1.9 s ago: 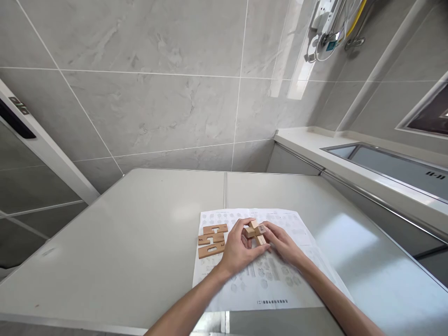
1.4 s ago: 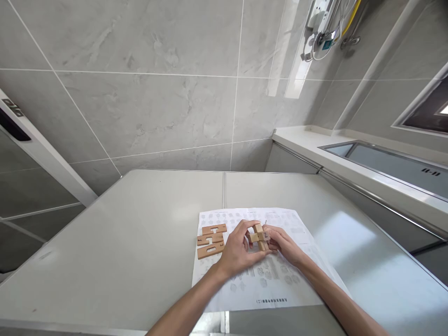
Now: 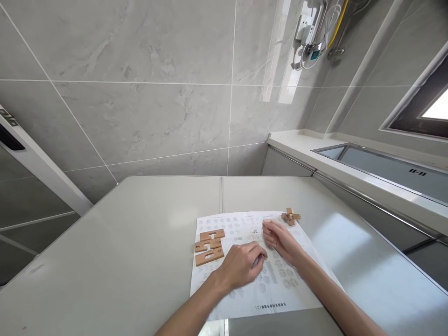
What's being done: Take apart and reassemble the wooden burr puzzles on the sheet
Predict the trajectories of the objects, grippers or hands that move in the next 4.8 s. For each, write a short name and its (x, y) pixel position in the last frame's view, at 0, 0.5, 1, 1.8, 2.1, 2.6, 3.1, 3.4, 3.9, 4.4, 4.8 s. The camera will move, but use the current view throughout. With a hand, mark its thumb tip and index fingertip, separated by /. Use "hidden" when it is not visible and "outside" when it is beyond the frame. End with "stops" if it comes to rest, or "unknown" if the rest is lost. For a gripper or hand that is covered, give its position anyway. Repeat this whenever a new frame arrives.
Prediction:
wooden slat with closed slot: (209, 256) (209, 256) (209, 256) (209, 256) (209, 256) (209, 256) (208, 260) (214, 260) (224, 264) (230, 267) (233, 259)
notched wooden slat: (208, 245) (208, 245) (208, 245) (208, 245) (208, 245) (208, 245) (209, 248) (218, 248) (230, 253) (236, 249) (236, 249)
wooden slat with T-shaped notch: (212, 235) (212, 235) (212, 235) (212, 235) (212, 235) (212, 235) (208, 237) (220, 237) (234, 240) (239, 235) (239, 235)
left hand: (261, 260)/(267, 261) (260, 264)/(267, 267) (260, 263)/(266, 267) (259, 263)/(264, 266) (253, 247)/(256, 250) (235, 228)/(223, 216) (241, 231)/(233, 218) (245, 232)/(244, 219) (226, 221)/(222, 235) (225, 223)/(225, 238) (229, 223)/(228, 234)
right hand: (263, 221)/(271, 231) (259, 224)/(266, 234) (259, 224)/(265, 234) (259, 224)/(265, 234) (258, 224)/(264, 234) (258, 224)/(263, 234) (258, 225)/(263, 234) (258, 225)/(262, 235) (247, 257)/(244, 258) (242, 276)/(237, 263) (246, 260)/(242, 255)

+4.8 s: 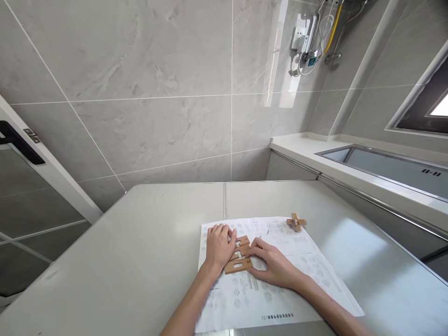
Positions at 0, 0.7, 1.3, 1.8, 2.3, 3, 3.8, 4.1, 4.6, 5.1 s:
wooden slat with closed slot: (238, 266) (242, 267) (260, 226) (260, 225) (261, 224) (256, 225) stops
notched wooden slat: (240, 252) (246, 251) (256, 270) (253, 258) (251, 239) stops
left hand: (234, 229)/(232, 240) (239, 234)/(237, 246) (256, 251)/(248, 259) (249, 237)/(243, 259) (253, 233)/(258, 244) stops
right hand: (251, 268)/(247, 262) (253, 263)/(258, 262) (272, 227)/(276, 235) (273, 226)/(276, 234) (273, 225)/(276, 233) (269, 229)/(272, 234) (265, 234)/(271, 241) stops

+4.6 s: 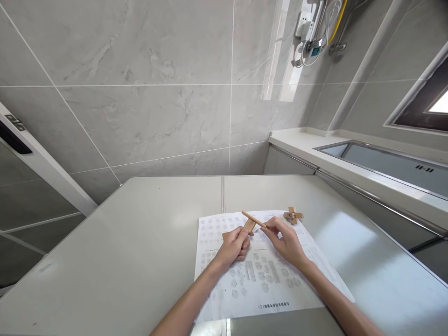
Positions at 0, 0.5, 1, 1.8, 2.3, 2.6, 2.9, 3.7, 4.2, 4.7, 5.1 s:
wooden slat with closed slot: (255, 219) (254, 220) (254, 221) (252, 222) (253, 223) (253, 224) (252, 224) (247, 227) stops
right hand: (263, 228)/(268, 235) (264, 228)/(269, 235) (263, 229)/(268, 235) (260, 229)/(257, 229) (260, 231)/(255, 229) (260, 231)/(255, 229) (259, 232)/(254, 230) (258, 234)/(251, 233) stops

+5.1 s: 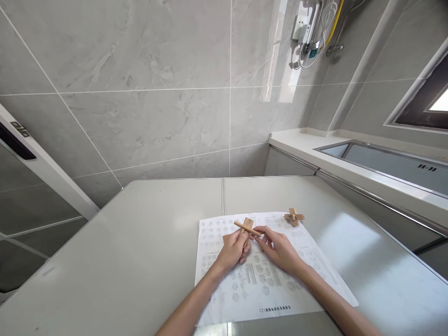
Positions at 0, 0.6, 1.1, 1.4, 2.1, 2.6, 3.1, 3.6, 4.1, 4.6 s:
wooden slat with closed slot: (247, 229) (227, 217) (230, 218) (228, 216) (241, 221) (244, 223) (245, 228) (241, 226) (244, 231) (247, 235)
notched wooden slat: (248, 226) (226, 215) (230, 215) (228, 218) (242, 225) (244, 228) (248, 233) (245, 232) (249, 231) (249, 238)
wooden slat with T-shaped notch: (227, 239) (237, 241) (244, 247) (244, 246) (270, 217) (265, 219) (259, 226) (253, 227) (254, 232) (251, 236)
left hand: (250, 229)/(251, 239) (232, 217)/(234, 226) (235, 219)/(237, 226) (230, 221)/(235, 225) (247, 227)/(251, 230) (248, 229)/(253, 233) (250, 233)/(254, 239) (246, 229)/(247, 239) (257, 245)/(253, 252) (264, 254)/(258, 262)
right hand: (257, 239)/(253, 234) (249, 253)/(239, 238) (250, 249)/(245, 244) (251, 245)/(252, 247) (273, 215)/(274, 229) (269, 218)/(271, 229) (264, 226)/(255, 227) (262, 230)/(253, 228) (260, 233)/(254, 235) (258, 235)/(254, 243)

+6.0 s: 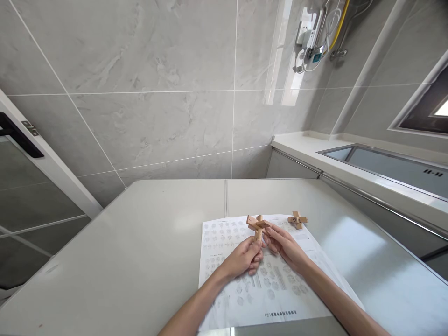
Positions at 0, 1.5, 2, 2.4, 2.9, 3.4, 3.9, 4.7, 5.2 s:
wooden slat with closed slot: (258, 226) (256, 230) (256, 230) (256, 232) (277, 213) (282, 211) stops
notched wooden slat: (258, 232) (256, 236) (256, 236) (257, 235) (277, 214) (283, 211) stops
wooden slat with T-shaped notch: (260, 225) (259, 231) (258, 230) (258, 232) (276, 213) (281, 210) stops
left hand: (263, 241)/(262, 249) (262, 247)/(247, 260) (260, 246)/(247, 258) (259, 241)/(252, 255) (258, 234)/(255, 249) (257, 235)/(253, 247) (255, 235)/(253, 244) (249, 229)/(244, 238) (214, 211)/(212, 219)
right hand: (267, 226)/(263, 233) (264, 235)/(258, 241) (264, 238)/(258, 242) (263, 239)/(262, 248) (280, 216)/(284, 226) (274, 220)/(274, 222) (260, 229)/(261, 239) (257, 232)/(261, 241) (257, 234)/(259, 242)

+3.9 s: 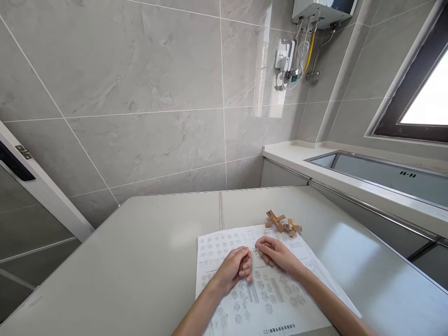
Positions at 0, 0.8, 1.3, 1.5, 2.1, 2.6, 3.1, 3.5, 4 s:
left hand: (251, 248)/(249, 258) (245, 242)/(240, 252) (210, 225)/(209, 233) (210, 227)/(209, 235) (214, 230)/(212, 240) (219, 235)/(215, 245) (218, 236)/(216, 246) stops

